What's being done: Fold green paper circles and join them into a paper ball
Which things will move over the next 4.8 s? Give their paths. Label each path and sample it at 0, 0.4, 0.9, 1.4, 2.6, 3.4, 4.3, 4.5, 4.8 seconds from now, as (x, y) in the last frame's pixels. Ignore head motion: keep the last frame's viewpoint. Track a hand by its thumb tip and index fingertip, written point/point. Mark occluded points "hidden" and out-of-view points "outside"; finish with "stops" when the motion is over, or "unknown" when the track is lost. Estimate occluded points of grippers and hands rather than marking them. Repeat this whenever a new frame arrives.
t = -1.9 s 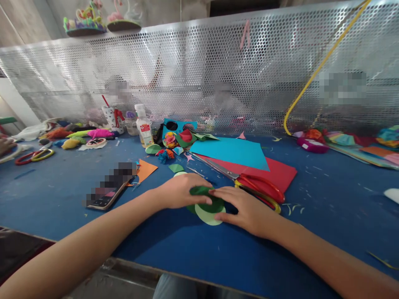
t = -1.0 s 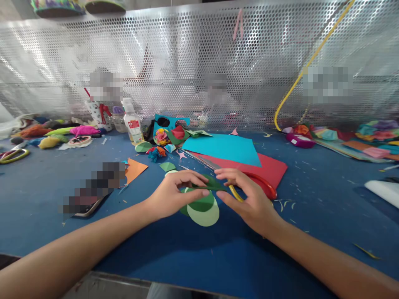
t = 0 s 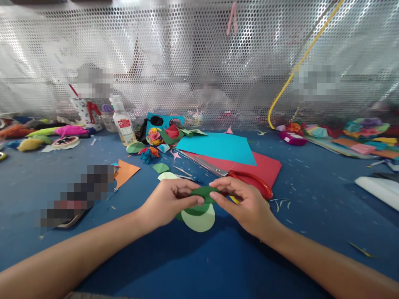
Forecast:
dark green paper circle: (204, 194) (205, 194) (205, 194) (205, 194) (201, 205) (198, 203) (202, 203) (203, 200) (204, 196)
left hand: (204, 200)/(205, 194) (204, 200)/(206, 195) (205, 201)/(207, 193) (205, 201)/(206, 195) (200, 211)/(203, 209) (198, 226)/(200, 211) (200, 204)/(202, 197) (201, 200)/(201, 195) (200, 191)/(200, 197)
right hand: (213, 193)/(210, 186) (213, 194)/(210, 187) (213, 195)/(210, 186) (213, 195)/(210, 187) (208, 207)/(201, 199) (218, 217)/(228, 226) (213, 201)/(208, 200) (213, 198)/(208, 194) (213, 196)/(209, 187)

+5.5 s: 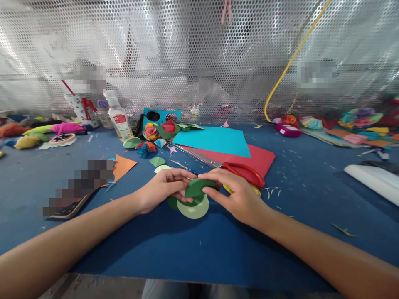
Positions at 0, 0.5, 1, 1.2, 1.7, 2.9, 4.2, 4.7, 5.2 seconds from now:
left hand: (193, 184)/(198, 179) (200, 194)/(203, 187) (197, 187)/(202, 177) (200, 197)/(204, 179) (198, 191)/(202, 185) (197, 197)/(202, 188) (193, 180)/(195, 181) (195, 194)/(197, 194) (196, 188)/(198, 182)
right hand: (207, 189)/(199, 179) (207, 203)/(201, 205) (204, 191)/(201, 189) (204, 186)/(203, 185) (205, 183)/(216, 177) (203, 192)/(203, 182) (209, 189)/(203, 176) (210, 192)/(204, 178) (205, 196)/(199, 181)

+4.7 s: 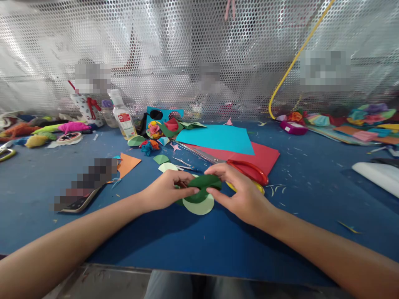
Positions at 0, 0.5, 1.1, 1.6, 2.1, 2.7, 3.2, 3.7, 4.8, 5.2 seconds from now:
dark green paper circle: (204, 183) (200, 177) (194, 192) (194, 187) (196, 185) (197, 193) (200, 190) (198, 189) (199, 193) (198, 194)
left hand: (198, 190)/(200, 190) (200, 184)/(201, 178) (200, 188)/(203, 178) (199, 186)/(200, 177) (201, 183)/(199, 184) (199, 180)/(199, 185) (202, 191)/(204, 185) (203, 191)/(204, 185) (204, 200)/(206, 194) (202, 203)/(203, 199)
right hand: (213, 188)/(207, 174) (208, 192)/(202, 177) (210, 196)/(203, 205) (206, 199)/(205, 198) (207, 191)/(210, 193) (208, 188)/(211, 190) (207, 185)/(209, 183) (208, 186)/(205, 182) (207, 188)/(207, 186) (206, 189)/(206, 189)

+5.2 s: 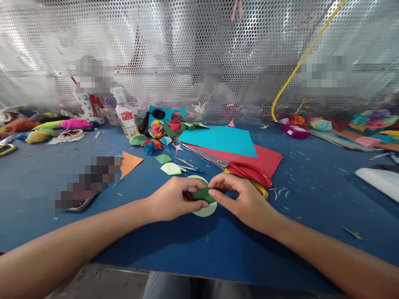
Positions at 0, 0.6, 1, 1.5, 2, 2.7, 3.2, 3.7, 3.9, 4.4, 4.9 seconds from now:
dark green paper circle: (203, 195) (201, 197) (204, 192) (205, 193) (206, 190) (223, 166) (210, 182) (207, 173) (208, 172) (205, 176) (200, 188)
left hand: (207, 204)/(208, 200) (208, 204)/(205, 202) (209, 200)/(207, 201) (210, 199)/(206, 203) (206, 200)/(208, 183) (196, 188)/(199, 173) (203, 192)/(200, 200) (204, 184)/(205, 187) (203, 177)/(206, 185) (203, 182)/(209, 184) (202, 187)/(207, 184)
right hand: (211, 191)/(211, 191) (210, 193)/(211, 194) (214, 188)/(214, 189) (214, 188)/(214, 187) (206, 199)/(204, 176) (220, 172)/(227, 157) (211, 185)/(214, 166) (218, 172)/(224, 157) (219, 173)/(224, 160) (216, 178)/(219, 168) (215, 183)/(213, 184)

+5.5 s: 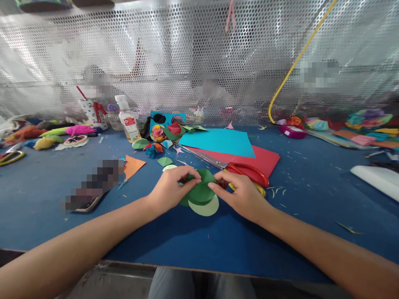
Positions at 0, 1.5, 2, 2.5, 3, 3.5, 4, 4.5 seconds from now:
dark green paper circle: (202, 184) (200, 192) (200, 192) (203, 199) (203, 201) (202, 204) (202, 205) (203, 208)
left hand: (200, 179)/(199, 179) (204, 195)/(209, 177) (201, 194)/(210, 182) (199, 192)/(210, 184) (200, 194)/(209, 188) (200, 195)/(208, 194) stops
right hand: (211, 183)/(213, 188) (206, 190)/(207, 185) (206, 190)/(206, 186) (206, 188)/(205, 189) (206, 192)/(205, 192) (205, 197)/(206, 199) (205, 198)/(205, 198) (208, 201)/(207, 199)

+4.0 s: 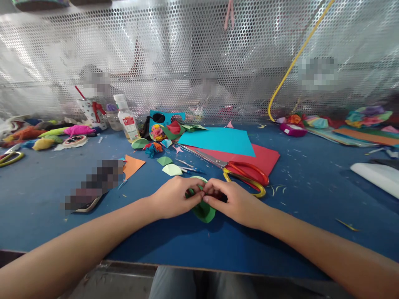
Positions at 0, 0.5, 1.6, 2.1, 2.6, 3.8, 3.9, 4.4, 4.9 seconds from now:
dark green paper circle: (203, 204) (203, 207) (202, 194) (201, 191) (204, 193) (200, 187) (200, 186) (198, 183) (203, 196)
left hand: (200, 195)/(207, 195) (201, 196)/(208, 195) (206, 195)/(210, 185) (206, 194)/(210, 182) (207, 189)/(206, 192) (205, 186)/(205, 185) (205, 183)/(205, 182) (203, 180)/(202, 175) (203, 194)/(208, 194)
right hand: (206, 197)/(205, 197) (208, 200)/(207, 198) (209, 188)/(210, 187) (210, 189)/(210, 187) (209, 186)/(212, 183) (212, 183)/(211, 179) (214, 181)/(212, 178) (212, 184)/(207, 184) (210, 185)/(212, 188)

